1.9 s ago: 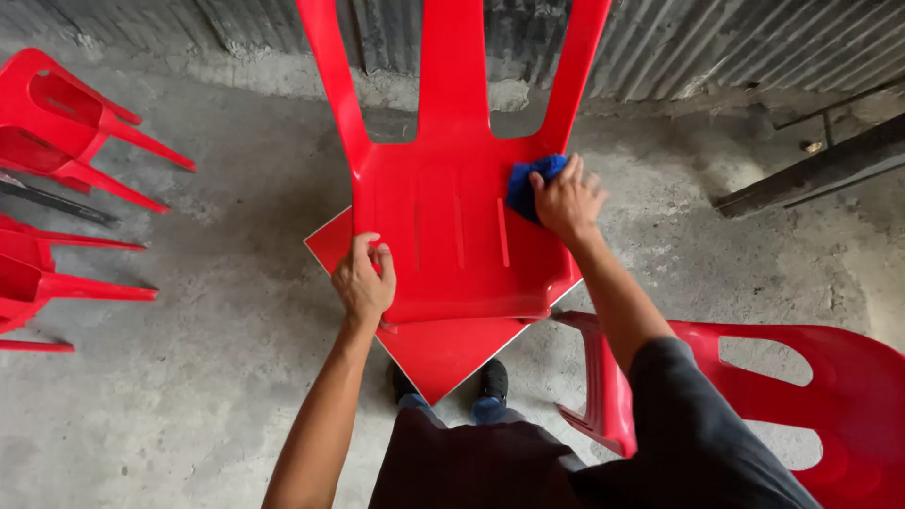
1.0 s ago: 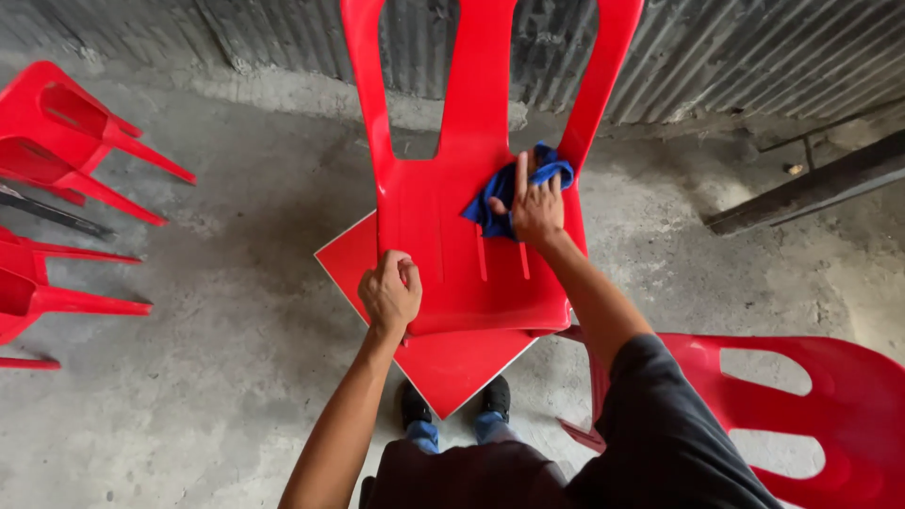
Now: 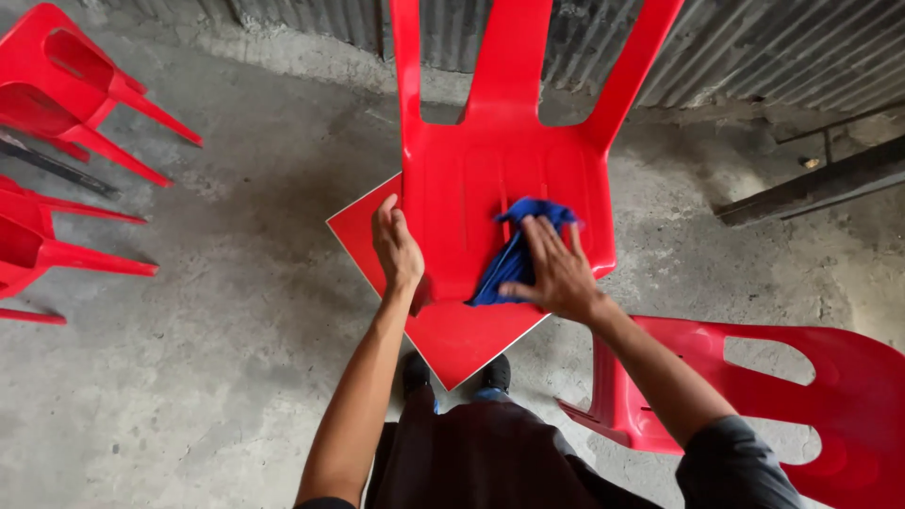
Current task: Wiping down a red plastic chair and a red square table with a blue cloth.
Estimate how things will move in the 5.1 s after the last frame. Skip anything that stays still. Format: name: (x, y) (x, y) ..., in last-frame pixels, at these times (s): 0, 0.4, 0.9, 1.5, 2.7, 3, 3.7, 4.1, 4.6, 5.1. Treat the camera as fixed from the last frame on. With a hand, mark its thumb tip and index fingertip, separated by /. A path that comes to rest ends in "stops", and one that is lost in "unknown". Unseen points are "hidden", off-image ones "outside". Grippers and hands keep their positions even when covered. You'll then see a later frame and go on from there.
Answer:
blue cloth: (518, 252) (442, 164) (509, 248) (544, 247) (503, 223) (507, 219) outside outside outside outside
red plastic chair: (502, 158) (499, 149) (510, 156) (515, 159) (534, 118) (534, 118) (534, 118) (554, 133) (554, 122) (562, 135)
left hand: (395, 211)/(394, 196) (419, 210)/(396, 184) (424, 224)/(400, 189) (414, 217)/(404, 199) (488, 196)/(469, 172) (499, 182)/(494, 175) outside outside outside outside
right hand: (502, 289)/(517, 226) (410, 168)/(431, 124) (502, 303)/(497, 233) (529, 306)/(555, 233) (512, 192)/(511, 156) (520, 168)/(531, 154) outside outside outside outside

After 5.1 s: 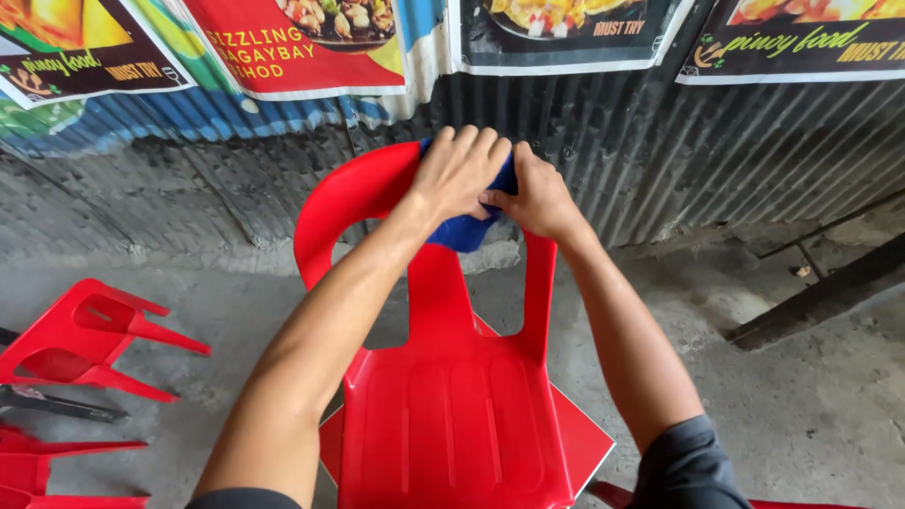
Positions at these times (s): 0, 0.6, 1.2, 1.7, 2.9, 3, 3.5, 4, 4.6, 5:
blue cloth: (468, 205) (531, 206) (524, 294) (547, 360) (428, 257) (430, 232) (428, 245) (436, 319) (410, 135) (357, 171)
red plastic chair: (444, 353) (443, 337) (433, 347) (430, 352) (430, 352) (430, 352) (424, 348) (435, 363) (370, 381) (360, 393)
left hand: (481, 213)/(493, 153) (558, 240)/(550, 238) (543, 321)/(537, 318) (529, 363)/(547, 356) (396, 258)/(390, 266) (412, 228)/(399, 225) (423, 245)/(420, 239) (420, 325)/(401, 308) (352, 168)/(325, 159) (321, 195)/(298, 204)
right hand: (483, 197)/(516, 167) (534, 260)/(553, 248) (531, 344)/(537, 338) (566, 374)/(573, 345) (469, 253)/(482, 264) (481, 227)/(476, 237) (438, 240)/(445, 230) (462, 326)/(471, 308) (364, 139)/(372, 108) (320, 169)/(352, 146)

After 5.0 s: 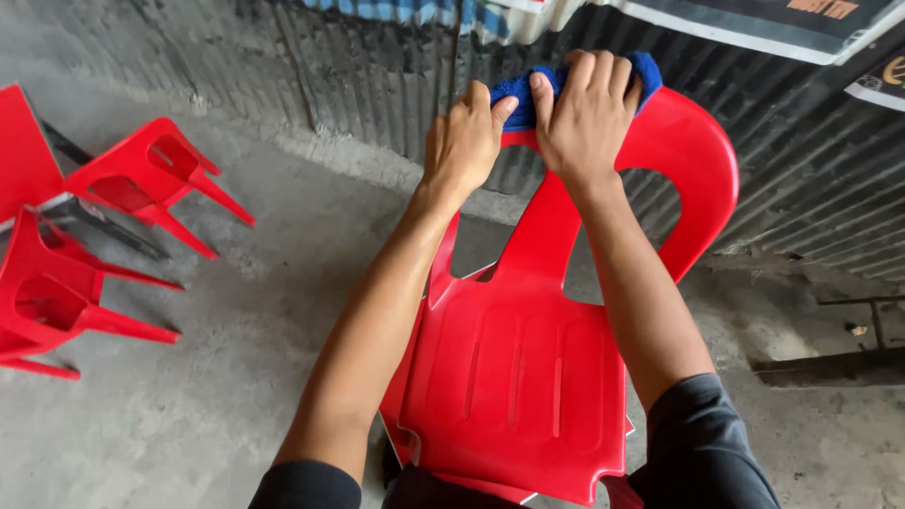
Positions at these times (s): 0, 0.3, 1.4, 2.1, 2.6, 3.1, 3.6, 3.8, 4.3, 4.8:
blue cloth: (566, 88) (509, 112) (542, 111) (628, 101) (700, 154) (751, 201) (752, 249) (733, 283) (694, 365) (655, 117)
red plastic chair: (525, 297) (518, 299) (540, 295) (552, 305) (571, 331) (579, 331) (561, 331) (556, 329) (547, 326) (562, 320)
left hand: (513, 103)/(481, 106) (473, 164)/(450, 169) (504, 117)/(497, 77) (631, 102)/(590, 77) (669, 195)/(706, 119) (704, 221)/(734, 155) (795, 286)/(784, 278) (736, 329)/(736, 314) (698, 393)/(693, 393) (618, 76)/(609, 45)
right hand: (534, 74)/(569, 61) (475, 111)/(510, 70) (565, 125)/(619, 93) (656, 97)/(681, 113) (717, 181)/(778, 147) (760, 245)/(809, 228) (695, 325)/(712, 332) (677, 349)/(696, 349) (663, 398)/(665, 383) (662, 129)/(705, 78)

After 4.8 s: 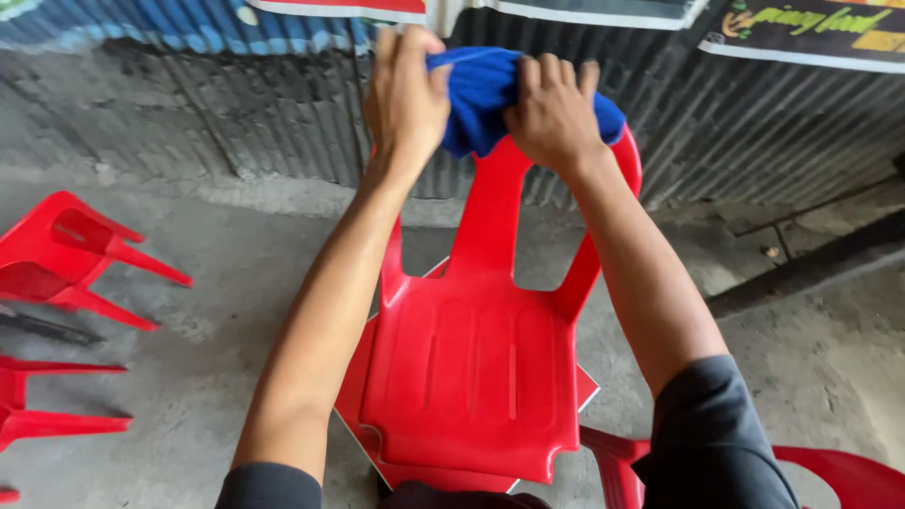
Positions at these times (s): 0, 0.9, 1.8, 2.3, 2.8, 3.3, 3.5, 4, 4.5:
blue cloth: (498, 96) (381, 205) (439, 294) (451, 285) (528, 361) (551, 428) (568, 437) (543, 431) (541, 459)
red plastic chair: (478, 294) (468, 306) (445, 315) (449, 310) (466, 311) (475, 315) (480, 304) (455, 283) (452, 256)
left hand: (451, 67)/(432, 42) (371, 262)/(372, 257) (398, 387)/(373, 350) (417, 398)/(382, 353) (424, 398)/(399, 361) (403, 385)/(395, 366) (463, 479)/(462, 464) (518, 433)/(509, 432) (462, 310)/(492, 287)
right hand: (512, 105)/(533, 54) (368, 266)/(360, 231) (403, 315)/(434, 274) (404, 316)/(416, 271) (499, 386)/(521, 344) (530, 446)/(560, 399) (578, 435)/(597, 394) (536, 418)/(531, 414) (547, 454)/(544, 442)

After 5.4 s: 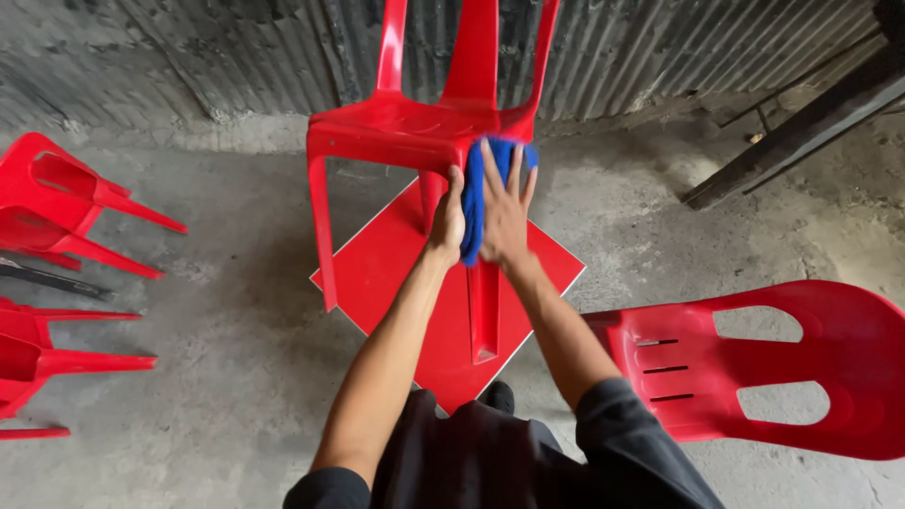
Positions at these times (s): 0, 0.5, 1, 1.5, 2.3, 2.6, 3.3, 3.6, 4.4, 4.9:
blue cloth: (489, 187) (455, 276) (452, 237) (458, 307) (474, 324) (487, 315) (483, 333) (487, 325) (551, 261) (530, 289)
red plastic chair: (431, 124) (405, 121) (406, 108) (404, 93) (408, 93) (406, 96) (400, 104) (397, 108) (444, 135) (419, 138)
left hand: (448, 175)/(472, 171) (404, 162)/(433, 151) (412, 145)/(432, 138) (437, 218)/(462, 221) (450, 227)/(470, 235) (461, 223)/(478, 235) (441, 229)/(440, 214) (455, 235)/(458, 224) (534, 250)/(518, 242) (502, 230)/(481, 214)
right hand: (464, 203)/(473, 156) (443, 285)/(444, 240) (441, 251)/(455, 205) (456, 316)/(466, 283) (481, 314)/(479, 297) (491, 308)/(491, 297) (487, 329)/(473, 324) (492, 316)/(474, 317) (542, 255)/(539, 255) (531, 273)/(524, 275)

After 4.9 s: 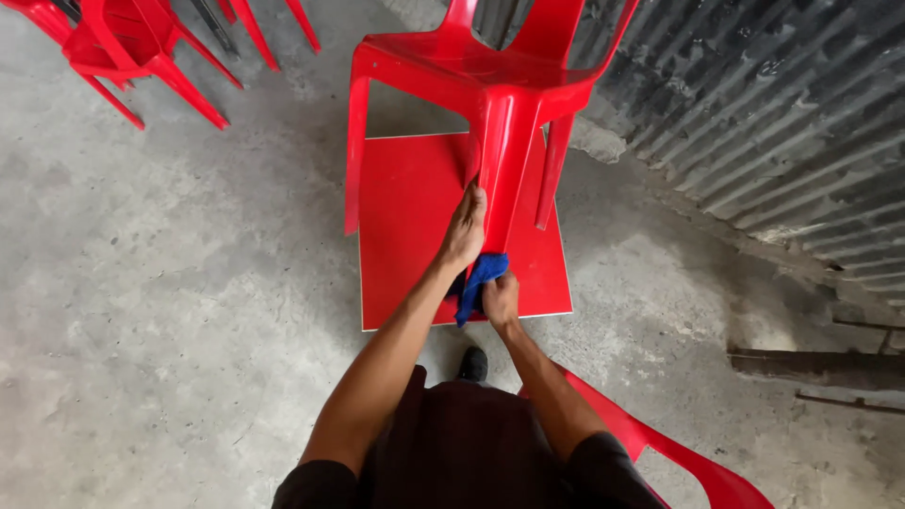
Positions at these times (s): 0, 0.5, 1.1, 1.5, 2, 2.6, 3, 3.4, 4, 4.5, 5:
blue cloth: (481, 280) (509, 119) (503, 138) (481, 208) (503, 187) (498, 182) (535, 101) (508, 203) (496, 194) (512, 234) (565, 168)
red plastic chair: (488, 68) (465, 77) (464, 41) (465, 25) (465, 33) (481, 32) (481, 36) (486, 31) (524, 38) (524, 46) (495, 61)
left hand: (481, 193)/(482, 171) (491, 207)/(496, 194) (463, 160)/(456, 159) (486, 47)/(485, 54) (493, 56)/(491, 61) (508, 54)/(506, 57) (528, 46)/(523, 48) (512, 53)/(510, 55) (536, 64)/(539, 67) (533, 77)/(536, 79) (476, 125)/(485, 118)
right hand: (493, 268)/(487, 265) (480, 175)/(505, 123) (483, 159)/(536, 124) (495, 202)/(488, 208) (503, 194)/(524, 169) (471, 218)/(501, 188) (507, 151)/(535, 110) (518, 189)/(520, 190) (505, 178)/(497, 192) (501, 235)/(499, 233) (591, 115)/(574, 139)

